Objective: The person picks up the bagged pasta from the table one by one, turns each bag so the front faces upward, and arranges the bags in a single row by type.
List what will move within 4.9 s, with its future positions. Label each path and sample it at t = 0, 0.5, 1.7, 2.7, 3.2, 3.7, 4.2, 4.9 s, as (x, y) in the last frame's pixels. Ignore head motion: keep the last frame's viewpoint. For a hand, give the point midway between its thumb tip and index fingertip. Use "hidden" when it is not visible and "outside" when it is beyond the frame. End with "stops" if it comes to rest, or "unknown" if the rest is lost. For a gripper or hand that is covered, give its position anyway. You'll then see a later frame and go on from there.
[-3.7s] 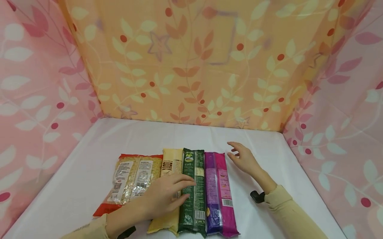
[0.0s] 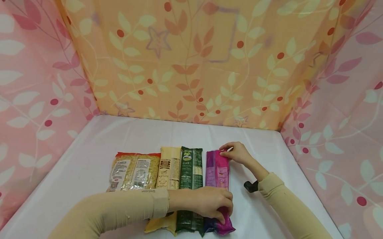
purple spaghetti bag: (218, 185) (215, 184) (210, 183) (205, 185) (206, 187) (212, 185) (222, 187) (223, 187)
left hand: (226, 223) (222, 219) (208, 213) (198, 218) (198, 226) (204, 221) (212, 218) (211, 213)
right hand: (219, 152) (222, 147) (212, 146) (208, 153) (208, 155) (216, 153) (225, 151) (224, 152)

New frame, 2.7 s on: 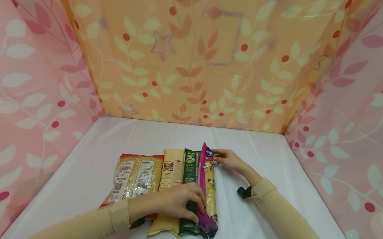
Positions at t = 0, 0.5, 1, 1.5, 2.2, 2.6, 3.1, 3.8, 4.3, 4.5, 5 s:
purple spaghetti bag: (208, 187) (209, 189) (215, 188) (225, 189) (226, 189) (225, 189) (225, 189) (225, 186) (226, 164) (227, 155) (224, 148)
left hand: (201, 220) (201, 229) (207, 224) (215, 221) (214, 216) (217, 207) (219, 196) (219, 190) (221, 168) (222, 158) (220, 148)
right hand: (212, 155) (211, 157) (219, 155) (229, 153) (228, 154) (230, 155) (231, 159) (230, 154) (232, 136) (231, 129) (227, 128)

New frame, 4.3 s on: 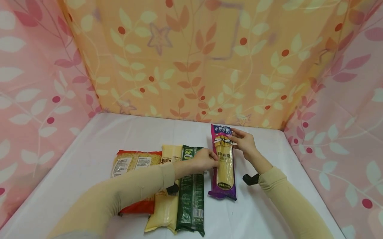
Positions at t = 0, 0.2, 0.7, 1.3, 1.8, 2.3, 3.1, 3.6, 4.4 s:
purple spaghetti bag: (224, 161) (225, 152) (222, 144) stops
green spaghetti bag: (191, 188) (191, 188) (191, 188) (191, 188) (191, 188) (191, 188) (192, 187) (192, 186) (202, 183)
left hand: (218, 165) (220, 155) (218, 145) (217, 147) (214, 145) (194, 145) (190, 151) (189, 152) (196, 149)
right hand: (230, 132) (230, 125) (226, 125) (225, 130) (227, 130) (222, 153) (200, 193) (199, 191) (204, 184)

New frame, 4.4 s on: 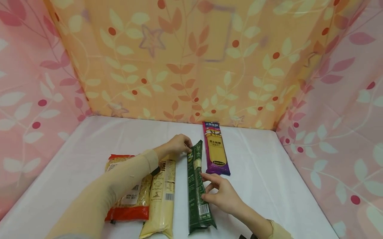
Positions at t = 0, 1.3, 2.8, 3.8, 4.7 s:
green spaghetti bag: (197, 186) (189, 185) (192, 185) (190, 187) (196, 153)
left hand: (190, 151) (191, 146) (185, 149) (182, 149) (187, 123)
right hand: (200, 186) (182, 185) (197, 191) (194, 190) (200, 153)

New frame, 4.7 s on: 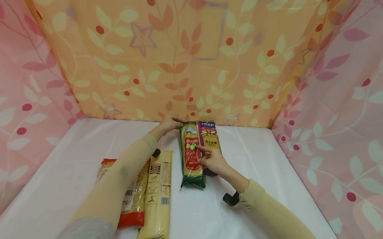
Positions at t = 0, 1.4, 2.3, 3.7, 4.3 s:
yellow spaghetti bag: (158, 194) (158, 194) (158, 194) (158, 193) (165, 190)
left hand: (182, 123) (190, 125) (174, 141) (158, 156) (163, 155)
right hand: (196, 154) (199, 148) (188, 177) (164, 196) (171, 192)

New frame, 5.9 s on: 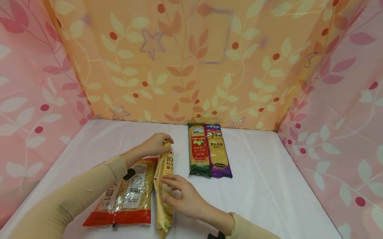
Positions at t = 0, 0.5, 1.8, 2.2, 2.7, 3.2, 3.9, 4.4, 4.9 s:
yellow spaghetti bag: (163, 186) (159, 188) (171, 191) (170, 190) (176, 166) (180, 150) stops
left hand: (170, 147) (163, 148) (168, 152) (166, 153) (171, 133) (176, 121) (177, 125) (171, 122) (144, 138)
right hand: (159, 190) (165, 194) (177, 193) (176, 192) (182, 168) (186, 148) (184, 148) (185, 154) (168, 181)

